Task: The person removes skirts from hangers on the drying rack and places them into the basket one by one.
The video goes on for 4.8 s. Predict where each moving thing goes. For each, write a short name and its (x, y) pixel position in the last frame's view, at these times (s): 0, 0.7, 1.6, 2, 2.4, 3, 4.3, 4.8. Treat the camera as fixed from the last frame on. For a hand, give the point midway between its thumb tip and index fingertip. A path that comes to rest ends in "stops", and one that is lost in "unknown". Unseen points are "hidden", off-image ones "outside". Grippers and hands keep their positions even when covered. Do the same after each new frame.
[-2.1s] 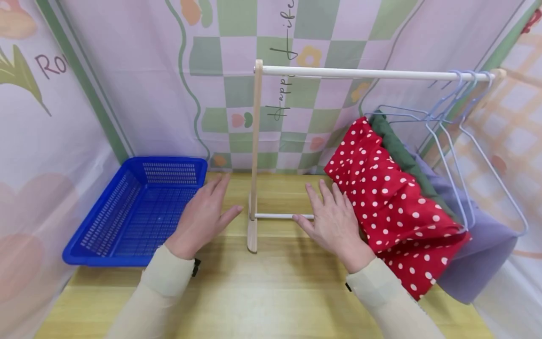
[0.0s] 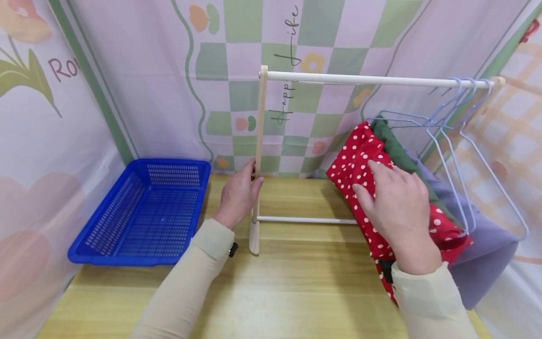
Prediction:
red polka-dot skirt: (366, 179) (366, 179) (366, 179) (366, 179) (366, 179) (386, 209) (381, 208) (378, 207)
light blue wire hanger: (429, 133) (429, 133) (429, 133) (429, 133) (429, 131) (428, 131) (415, 132) (409, 131)
right hand: (376, 177) (406, 165) (434, 151) (434, 145) (437, 137) (440, 134) (426, 133) (423, 130)

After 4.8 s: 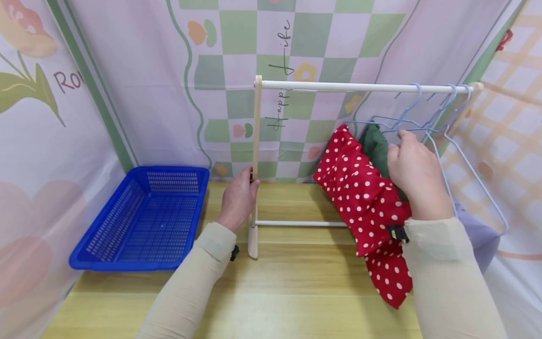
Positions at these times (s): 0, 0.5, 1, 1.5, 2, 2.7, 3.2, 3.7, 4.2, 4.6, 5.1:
red polka-dot skirt: (366, 204) (365, 202) (364, 201) (364, 202) (367, 204) (365, 204) (359, 204) (350, 205) (345, 207) (342, 208) (338, 209)
light blue wire hanger: (396, 134) (393, 132) (389, 132) (387, 132) (386, 133) (385, 134) (382, 132) (373, 132) (364, 133) (359, 133) (354, 132)
right hand: (409, 133) (406, 132) (407, 134) (404, 136) (404, 139) (400, 141) (390, 136) (379, 137) (371, 136) (368, 136) (363, 136)

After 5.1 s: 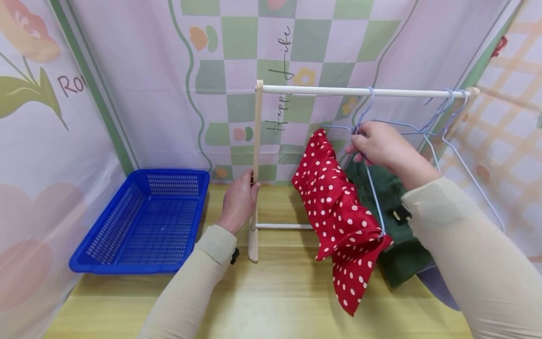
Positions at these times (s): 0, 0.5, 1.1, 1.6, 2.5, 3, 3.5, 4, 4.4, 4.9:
red polka-dot skirt: (338, 211) (334, 211) (324, 210) (318, 210) (310, 210) (307, 210) (303, 210) stops
light blue wire hanger: (353, 136) (347, 135) (337, 135) (328, 135) (319, 135) (315, 135) (311, 135) (307, 135) stops
right hand: (362, 140) (355, 140) (345, 140) (338, 140) (328, 140) (324, 140) (320, 141) stops

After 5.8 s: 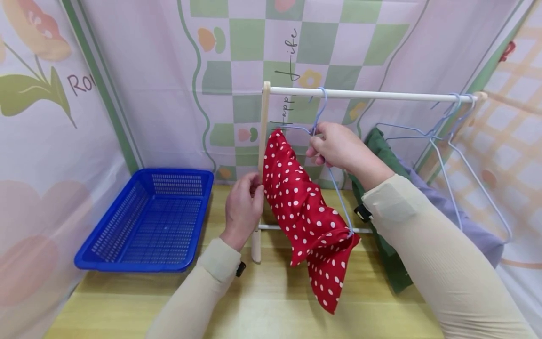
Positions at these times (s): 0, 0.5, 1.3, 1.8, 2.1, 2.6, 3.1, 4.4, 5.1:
red polka-dot skirt: (306, 211) (306, 211) (306, 211) (305, 212) (305, 212) (304, 213) (303, 213) (312, 216) (315, 217)
left hand: (272, 181) (287, 197) (286, 204) (290, 207) (291, 209) (282, 197) (281, 195) (294, 203) (298, 196)

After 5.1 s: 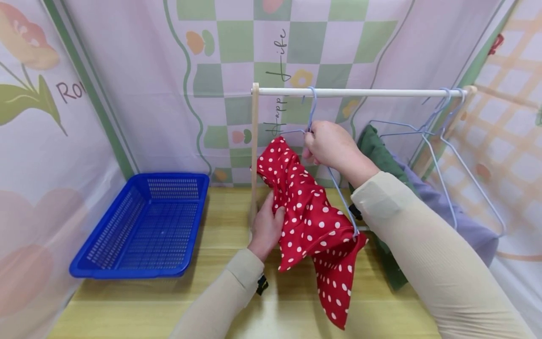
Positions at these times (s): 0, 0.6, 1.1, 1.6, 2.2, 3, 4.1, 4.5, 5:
red polka-dot skirt: (310, 217) (311, 218) (309, 218) (308, 218) (305, 216) (298, 208) (273, 198) (270, 196) (267, 196)
left hand: (293, 196) (294, 195) (291, 194) (285, 189) (276, 178) (263, 164) (218, 153) (209, 151) (201, 151)

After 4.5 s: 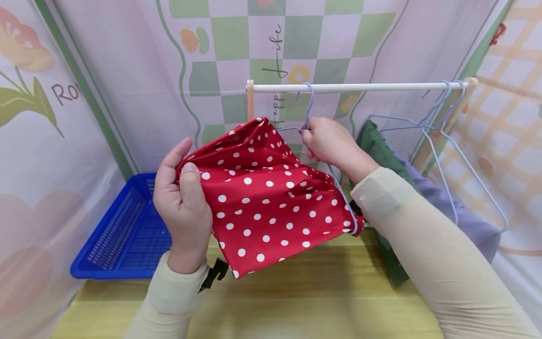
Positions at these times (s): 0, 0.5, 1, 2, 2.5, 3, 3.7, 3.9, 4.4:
red polka-dot skirt: (265, 196) (261, 195) (257, 195) (249, 195) (246, 196) (246, 197) (244, 198) (241, 198) (235, 200)
left hand: (202, 151) (194, 151) (187, 153) (170, 154) (165, 155) (162, 156) (149, 159) (143, 160) (129, 163)

